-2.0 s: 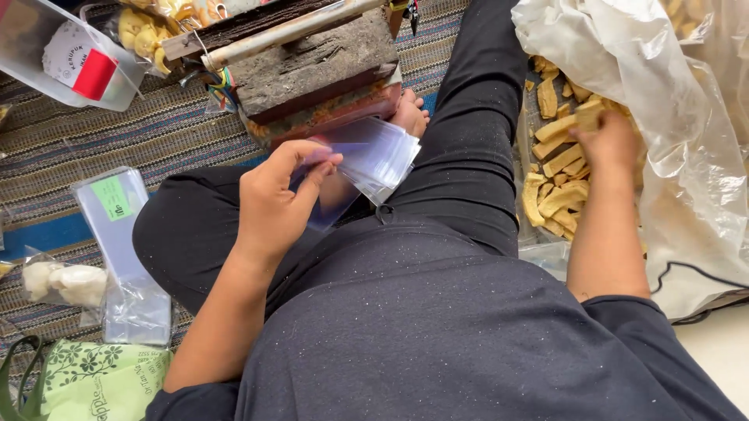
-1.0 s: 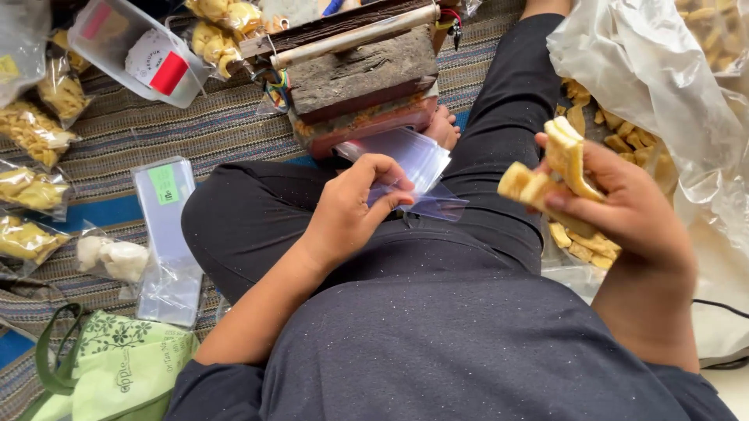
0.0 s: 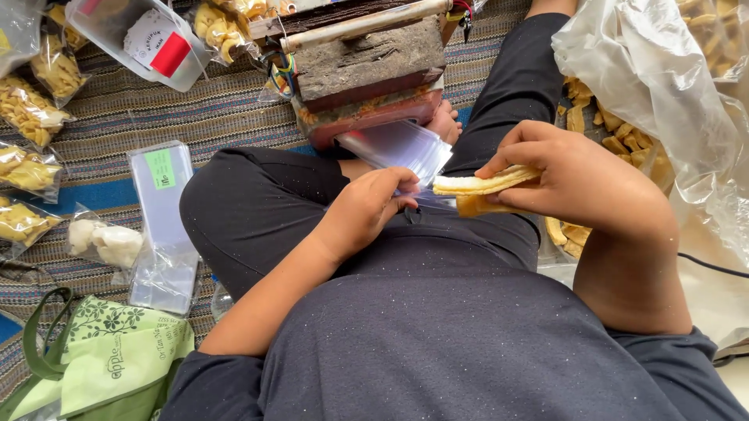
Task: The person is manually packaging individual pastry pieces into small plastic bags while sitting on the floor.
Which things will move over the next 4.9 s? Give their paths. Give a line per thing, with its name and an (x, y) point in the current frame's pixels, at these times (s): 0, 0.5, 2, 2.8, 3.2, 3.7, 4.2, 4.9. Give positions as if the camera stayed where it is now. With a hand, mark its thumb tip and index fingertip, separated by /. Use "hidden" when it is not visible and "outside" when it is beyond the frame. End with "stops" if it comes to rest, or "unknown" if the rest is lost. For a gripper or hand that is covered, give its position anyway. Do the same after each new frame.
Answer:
small clear plastic bag: (424, 199) (416, 201) (418, 176) (411, 188) (431, 228) (407, 186) (397, 179) (385, 131)
bunch of straight pastry pieces: (482, 189) (448, 181) (407, 192) (412, 194) (423, 225) (395, 191) (392, 179) (382, 145)
left hand: (410, 201)/(411, 184) (416, 199)/(422, 173) (415, 205)/(424, 167) (390, 187)/(390, 166) (392, 234)/(389, 222) (367, 177)/(358, 171) (368, 170)/(368, 161) (353, 85)/(359, 91)
right hand: (497, 197)/(483, 183) (462, 182)/(451, 148) (449, 174)/(454, 135) (449, 188)/(459, 182) (481, 224)/(486, 219) (460, 174)/(473, 171) (430, 166)/(432, 151) (415, 81)/(414, 89)

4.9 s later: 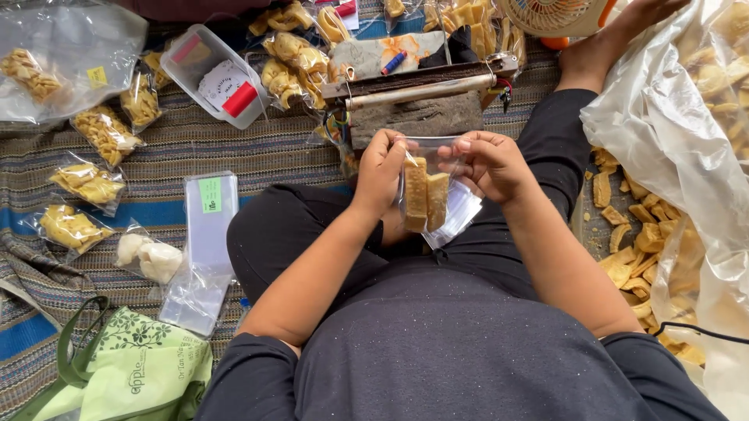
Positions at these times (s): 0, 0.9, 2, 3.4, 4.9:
small clear plastic bag: (428, 185) (424, 150) (422, 194) hidden hidden
bunch of straight pastry pieces: (425, 196) (424, 162) (410, 198) hidden hidden
left hand: (405, 143)/(409, 149) (394, 103)/(386, 123) (399, 178)/(397, 183) (399, 222)/(422, 198) (338, 221)/(336, 209)
right hand: (460, 145)/(458, 151) (452, 100)/(453, 105) (459, 178)/(469, 161) (522, 152)/(524, 140) (480, 212)/(486, 184)

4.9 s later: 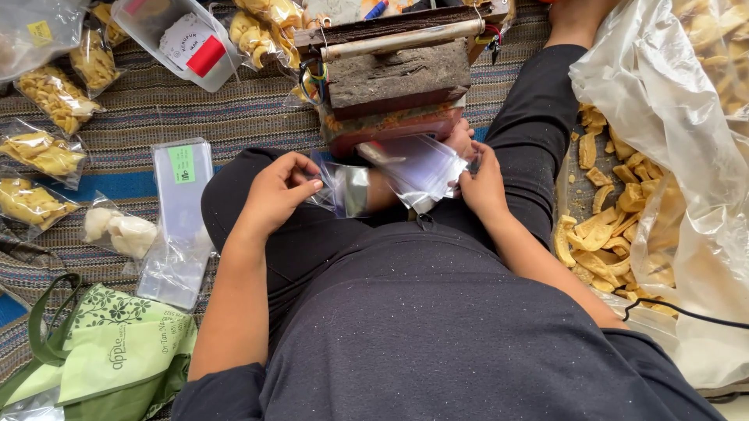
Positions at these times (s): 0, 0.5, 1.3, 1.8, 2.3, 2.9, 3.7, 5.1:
small clear plastic bag: (342, 188) (344, 197) (386, 167) (397, 180) (380, 182) (411, 178) (466, 181) (515, 181)
curved and short pastry pair: hidden hidden (573, 209) (600, 185) (566, 188) (571, 171) (570, 182) (669, 162)
left hand: (319, 185)/(317, 172) (333, 185)/(332, 177) (388, 202)/(403, 166) (401, 214)/(416, 166) (399, 215)/(414, 176) (420, 221)/(445, 183) (463, 219)/(488, 198) (506, 211)/(550, 180)
right hand: (468, 174)/(475, 145) (516, 156)/(518, 140) (565, 221)/(586, 196) (584, 208)/(603, 191) (539, 214)/(559, 182) (555, 200)/(569, 177) (557, 199)/(584, 173) (702, 192)/(743, 180)

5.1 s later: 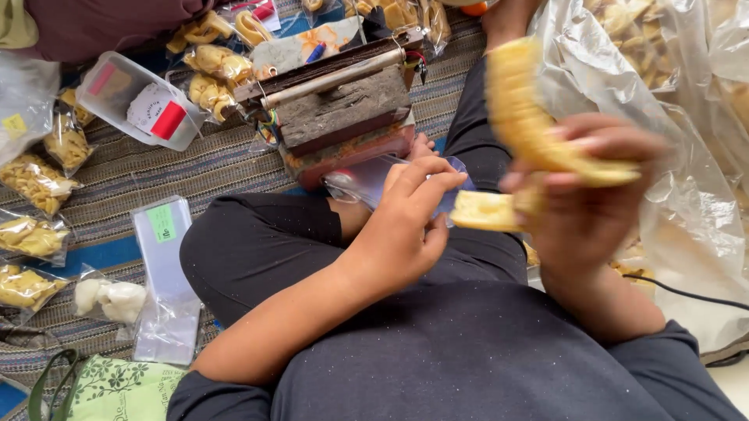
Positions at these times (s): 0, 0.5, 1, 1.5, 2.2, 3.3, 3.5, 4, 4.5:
small clear plastic bag: (435, 187) (392, 185) (383, 187) (373, 166) (331, 155) (360, 173) (352, 164) (402, 200) (390, 171)
curved and short pastry pair: (529, 152) (433, 171) (418, 189) (386, 166) (370, 171) (372, 179) (353, 170) (407, 207) (389, 185)
left hand: (435, 216)/(462, 181) (399, 204)/(402, 167) (398, 204)/(405, 166) (409, 208)/(420, 170) (371, 173)/(341, 136) (410, 189)/(385, 166) (363, 164)/(358, 163) (428, 242)/(367, 144) (408, 218)/(382, 162)
right hand: (557, 173)/(588, 157) (479, 165)/(481, 148) (449, 181)/(456, 174) (424, 199)/(429, 180) (440, 201)/(428, 190) (442, 195)/(431, 186) (417, 257)/(406, 210) (428, 193)/(429, 189) (577, 137)/(568, 124)

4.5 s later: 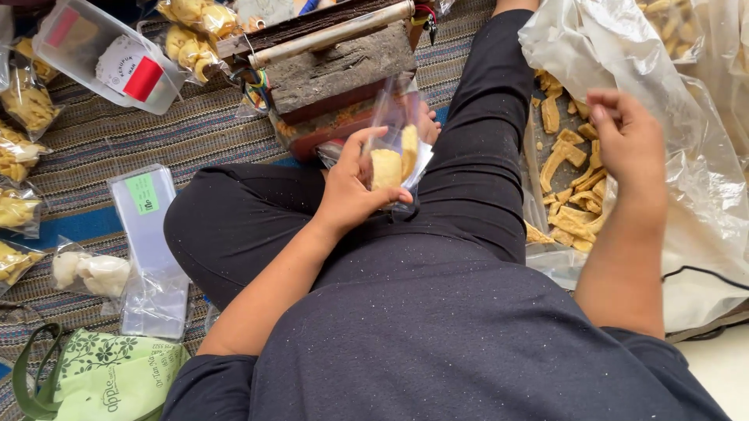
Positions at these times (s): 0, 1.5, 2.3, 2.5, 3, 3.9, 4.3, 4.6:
small clear plastic bag: (394, 146) (421, 161) (396, 150) (389, 148) (422, 151) (402, 193) (398, 188) (404, 189)
curved and short pastry pair: (393, 161) (417, 175) (395, 162) (393, 168) (413, 165) (398, 206) (396, 193) (404, 193)
broad pastry piece: hidden (421, 158) (393, 148) (390, 142) (412, 149) (394, 192) (393, 187) (400, 188)
small pastry piece: hidden hidden hidden (567, 129) (541, 109) hidden hidden hidden
left hand: (412, 198)/(385, 136) (417, 196)/(414, 155) (407, 176)/(393, 133) (399, 169)/(391, 135) (424, 193)/(414, 144) (405, 221)/(406, 175) (407, 239)/(394, 149) (371, 193)/(365, 169)
right hand: (596, 113)/(587, 99) (444, 200)/(453, 149) (556, 112)/(554, 105) (563, 141)/(572, 131) (551, 109)/(561, 106) (422, 188)/(429, 179) (444, 182)/(452, 175) (447, 188)/(458, 183)

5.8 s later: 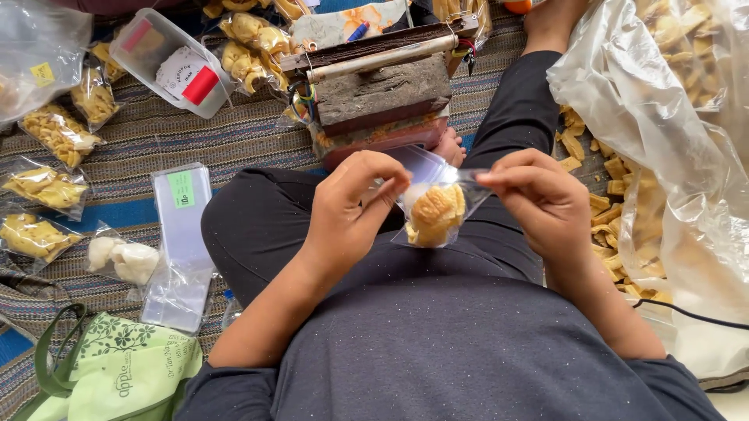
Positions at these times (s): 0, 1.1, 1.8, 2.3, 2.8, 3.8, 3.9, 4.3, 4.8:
small clear plastic bag: (437, 208) (400, 159) (396, 121) (394, 119) (392, 116) (392, 128) (397, 143) (407, 173) (381, 177)
curved and short pastry pair: (434, 220) (398, 177) (399, 140) (397, 137) (394, 132) (394, 142) (396, 154) (405, 176) (383, 188)
broad pastry piece: (435, 208) (395, 147) (390, 111) (389, 108) (386, 106) (391, 122) (395, 138) (413, 169) (382, 172)
left hand: (402, 178)/(405, 178) (370, 113)/(375, 118) (353, 83)/(353, 90) (351, 80)/(350, 90) (351, 77)/(349, 87) (362, 99)/(361, 104) (369, 114)/(367, 119) (413, 173)/(408, 171) (333, 153)/(333, 155)
right hand: (493, 181)/(489, 183) (427, 110)/(426, 113) (416, 66)/(416, 69) (414, 63)/(416, 67) (412, 61)/(414, 66) (422, 89)/(422, 90) (429, 110)/(430, 111) (403, 188)/(420, 147) (414, 224)/(426, 184)

